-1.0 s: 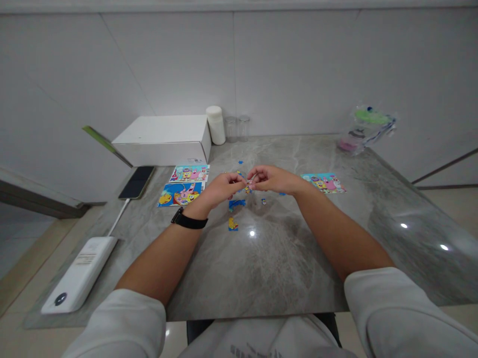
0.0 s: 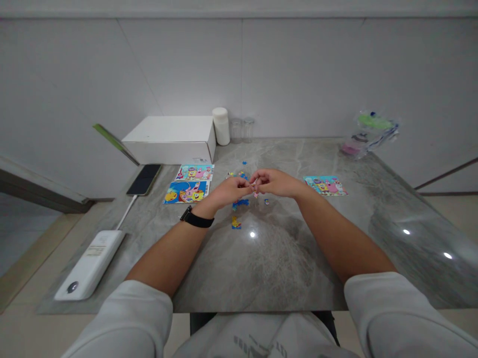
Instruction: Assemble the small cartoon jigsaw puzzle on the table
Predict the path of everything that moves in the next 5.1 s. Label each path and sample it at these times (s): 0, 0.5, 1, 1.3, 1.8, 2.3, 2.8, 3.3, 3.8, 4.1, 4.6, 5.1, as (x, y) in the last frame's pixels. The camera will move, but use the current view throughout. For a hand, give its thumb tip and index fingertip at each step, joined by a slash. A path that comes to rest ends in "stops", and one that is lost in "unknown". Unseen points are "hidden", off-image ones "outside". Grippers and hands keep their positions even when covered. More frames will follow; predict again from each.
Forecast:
pink and white puzzle piece: (253, 186) (260, 188) (262, 192) (265, 193) (267, 201) (260, 226) (261, 222) (261, 224) stops
plain blue puzzle piece: hidden hidden hidden hidden hidden hidden hidden hidden (285, 193) (284, 193) (280, 202) (278, 203)
left hand: (257, 189)/(250, 196) (257, 195)/(259, 192) (266, 206)/(265, 200) (266, 206)/(267, 202) (261, 213)/(260, 209) (256, 232)/(246, 223) (231, 207)/(228, 210) stops
right hand: (254, 193)/(250, 186) (264, 198)/(262, 190) (262, 200)/(262, 193) (267, 199)/(263, 192) (272, 202)/(268, 201) (265, 225)/(263, 222) (263, 221)/(258, 218) (260, 227)/(261, 224) (290, 192)/(287, 192) (288, 196)/(286, 195) (280, 205)/(281, 201) (288, 190)/(285, 186)

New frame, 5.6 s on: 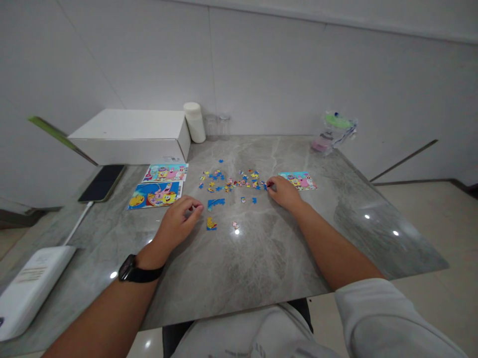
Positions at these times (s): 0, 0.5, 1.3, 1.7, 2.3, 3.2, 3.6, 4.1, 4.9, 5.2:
dark blue and red puzzle piece: (267, 186) (267, 188) (266, 193) (259, 189) (242, 200) (263, 211) (280, 208) stops
blue puzzle piece with yellow patch: hidden hidden hidden hidden hidden hidden hidden (267, 185) (249, 204) (239, 209)
left hand: (202, 207)/(201, 211) (202, 207)/(202, 210) (204, 209)/(204, 212) (211, 207)/(211, 208) (237, 199)/(235, 203) (242, 211)/(243, 210) (237, 211)/(241, 209) (237, 212)/(240, 209) (237, 208)/(237, 210) (238, 208)/(236, 212)
right hand: (269, 189)/(266, 186) (269, 191)/(268, 189) (265, 196)/(267, 194) (257, 191)/(260, 188) (239, 204)/(242, 202) (261, 212)/(263, 212) (283, 211)/(283, 208) (268, 187)/(267, 186) (247, 201)/(249, 208) (240, 209)/(240, 214)

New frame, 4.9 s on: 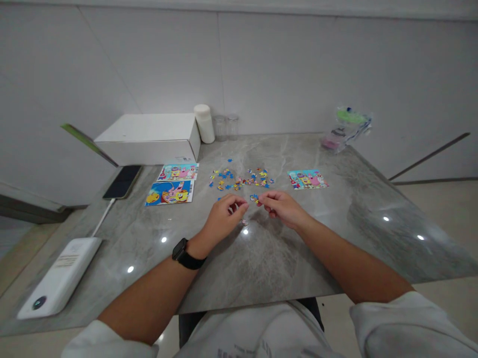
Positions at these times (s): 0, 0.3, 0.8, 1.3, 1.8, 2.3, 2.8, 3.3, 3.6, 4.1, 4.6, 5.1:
blue puzzle piece with yellow patch: (258, 202) (249, 206) (253, 208) (268, 205) stops
blue edge puzzle piece: hidden hidden hidden (268, 186) (268, 186) (267, 184) (266, 191) (265, 202) stops
left hand: (246, 205)/(246, 207) (248, 205)/(245, 209) (250, 206)/(248, 211) (248, 212)/(251, 211) (275, 233)/(272, 217) (274, 235)/(271, 219) (275, 236)/(273, 219) (276, 237)/(271, 218) (276, 235)/(270, 216) (276, 234)/(270, 216) (273, 230)/(270, 216) (273, 229)/(271, 216)
right hand: (256, 198)/(258, 205) (250, 206)/(250, 211) (258, 209)/(257, 204) (271, 208)/(269, 204) (272, 200)/(262, 199) (268, 188)/(268, 186) (269, 193)/(265, 193) (266, 203)/(263, 204) (266, 203)/(264, 203) (264, 195)/(262, 193) (266, 200)/(264, 197) (264, 198)/(264, 197)

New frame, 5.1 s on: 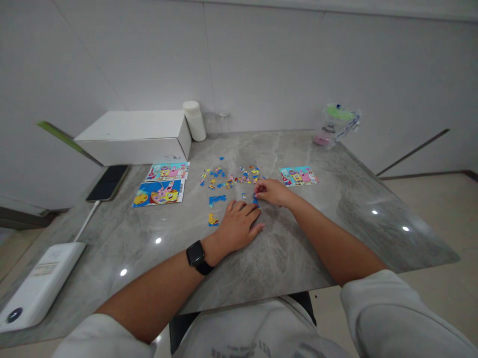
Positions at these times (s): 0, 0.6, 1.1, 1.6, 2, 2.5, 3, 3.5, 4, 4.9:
left hand: (264, 226)/(263, 214) (263, 226)/(263, 214) (264, 226)/(262, 210) (264, 227)/(261, 211) (234, 194)/(236, 189) (216, 176)/(216, 175) (223, 185)/(224, 184) (220, 185)/(223, 185) (222, 180)/(225, 176) (225, 171)/(224, 174)
right hand: (256, 196)/(256, 195) (256, 197)/(254, 196) (255, 195)/(255, 194) (256, 196)/(255, 195) (263, 175)/(261, 175) (252, 166)/(250, 165) (236, 185)/(234, 184) (238, 186)/(234, 184) (240, 184)/(239, 183) (225, 172)/(231, 170)

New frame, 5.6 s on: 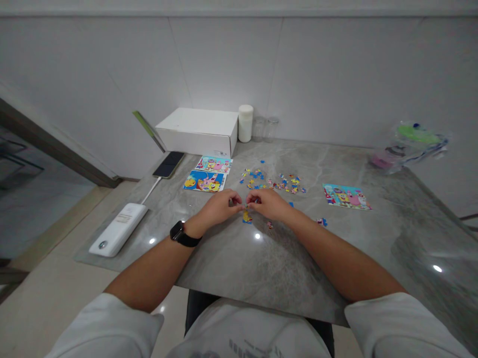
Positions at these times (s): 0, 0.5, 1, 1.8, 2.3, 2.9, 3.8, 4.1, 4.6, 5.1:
left hand: (245, 207)/(240, 206) (244, 217)/(240, 214) (244, 216)/(243, 212) (246, 217)/(244, 213) (246, 213)/(245, 212) (246, 218)/(245, 212) (241, 174)/(241, 172) (239, 178)/(239, 177) (235, 174)/(240, 174) (250, 180)/(252, 179)
right hand: (250, 204)/(247, 205) (250, 207)/(247, 208) (250, 207)/(247, 206) (252, 209)/(249, 209) (252, 209)/(249, 209) (277, 182)/(273, 182) (288, 177)/(285, 178) (284, 181)/(282, 182) (285, 181)/(284, 182) (287, 185)/(283, 182)

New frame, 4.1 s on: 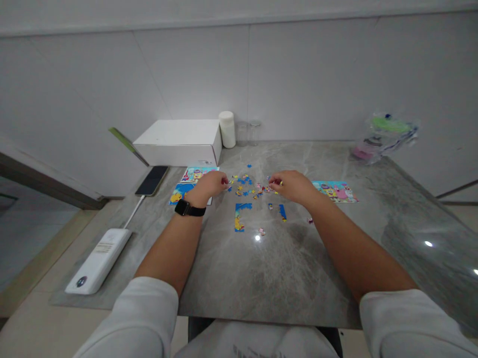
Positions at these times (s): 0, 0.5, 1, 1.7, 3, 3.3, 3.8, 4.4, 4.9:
pink and purple puzzle piece: hidden hidden hidden hidden hidden hidden (270, 198) (270, 196) (261, 190)
left hand: (226, 186)/(227, 185) (222, 183)/(227, 182) (238, 187)/(240, 186) (238, 184)/(242, 181) (243, 183)/(246, 182) (245, 183)/(247, 183) (245, 183)/(247, 182) (246, 182)/(249, 182) (261, 191)/(258, 193)
right hand: (270, 185)/(270, 186) (272, 184)/(271, 185) (275, 188)/(270, 185) (274, 193)/(271, 191) (273, 188)/(272, 190) (275, 188)/(273, 190) (274, 199)/(269, 200) (273, 197)/(269, 198) (263, 193)/(263, 187)

